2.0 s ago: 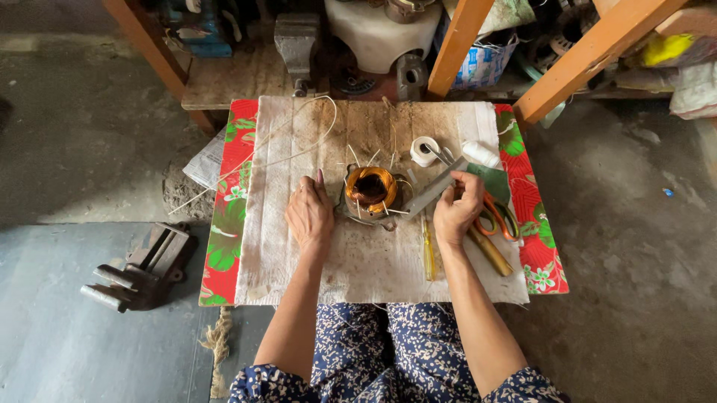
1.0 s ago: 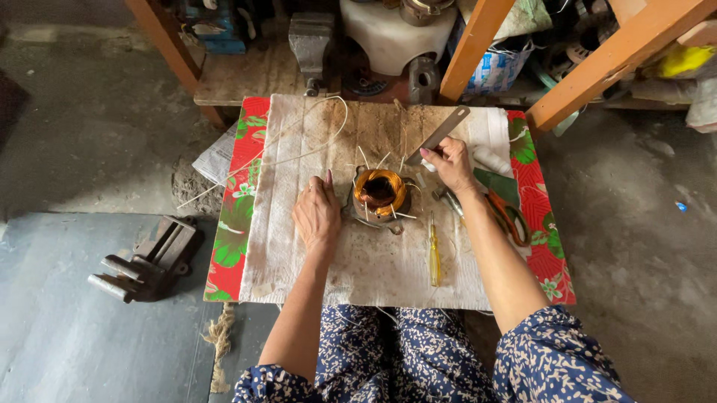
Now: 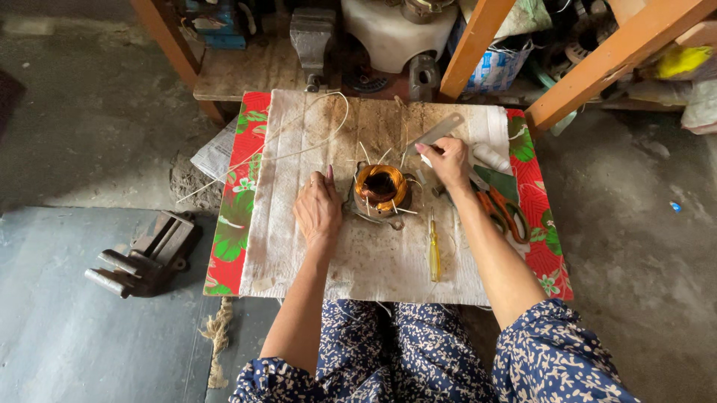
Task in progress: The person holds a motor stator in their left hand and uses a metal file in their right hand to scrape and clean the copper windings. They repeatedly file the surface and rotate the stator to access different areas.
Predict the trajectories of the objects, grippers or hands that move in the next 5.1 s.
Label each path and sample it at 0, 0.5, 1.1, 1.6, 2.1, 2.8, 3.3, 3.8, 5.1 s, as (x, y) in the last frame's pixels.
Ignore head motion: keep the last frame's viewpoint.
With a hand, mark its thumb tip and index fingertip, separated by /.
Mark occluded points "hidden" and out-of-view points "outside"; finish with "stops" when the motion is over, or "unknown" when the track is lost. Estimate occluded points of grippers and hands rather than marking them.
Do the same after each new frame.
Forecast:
right hand: (414, 141)/(417, 137) (408, 148)/(410, 144) (411, 147)/(413, 145) (419, 145)/(415, 139) (415, 150)/(413, 142) (416, 142)/(419, 133) (417, 142)/(418, 135) (425, 137)/(426, 135) (432, 128)/(429, 124)

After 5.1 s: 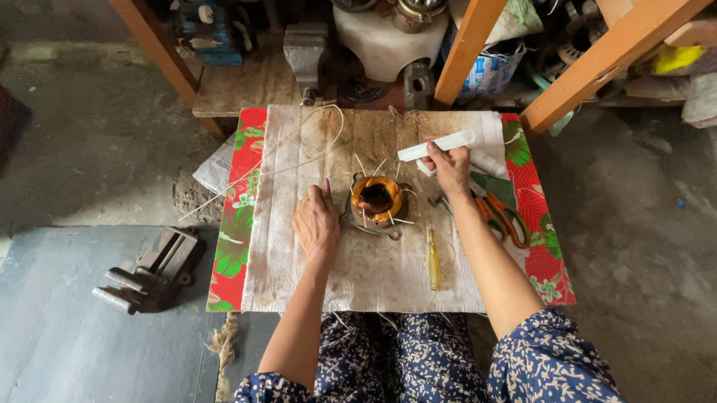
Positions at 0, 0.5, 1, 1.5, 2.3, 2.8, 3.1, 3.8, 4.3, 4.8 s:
flat metal file: (436, 146) (435, 153) (430, 152) (432, 197) (415, 178) (402, 173) (404, 177) (409, 167) stops
right hand: (426, 138)/(423, 133) (419, 147)/(418, 146) (427, 150)/(420, 141) (436, 204)/(433, 179) (411, 175)/(412, 164) (398, 172)/(395, 166) (399, 176)/(395, 168) (403, 169)/(403, 162) (418, 169)/(423, 169) (410, 168)/(415, 169)

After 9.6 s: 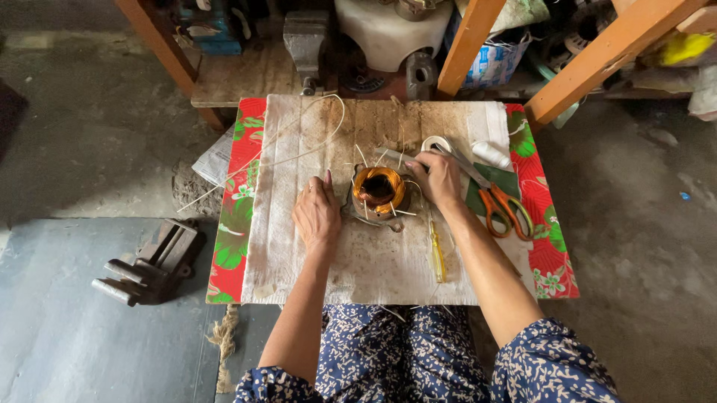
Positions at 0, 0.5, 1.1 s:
right hand: (407, 154)/(410, 157) (415, 168)/(418, 162) (421, 158)/(425, 160)

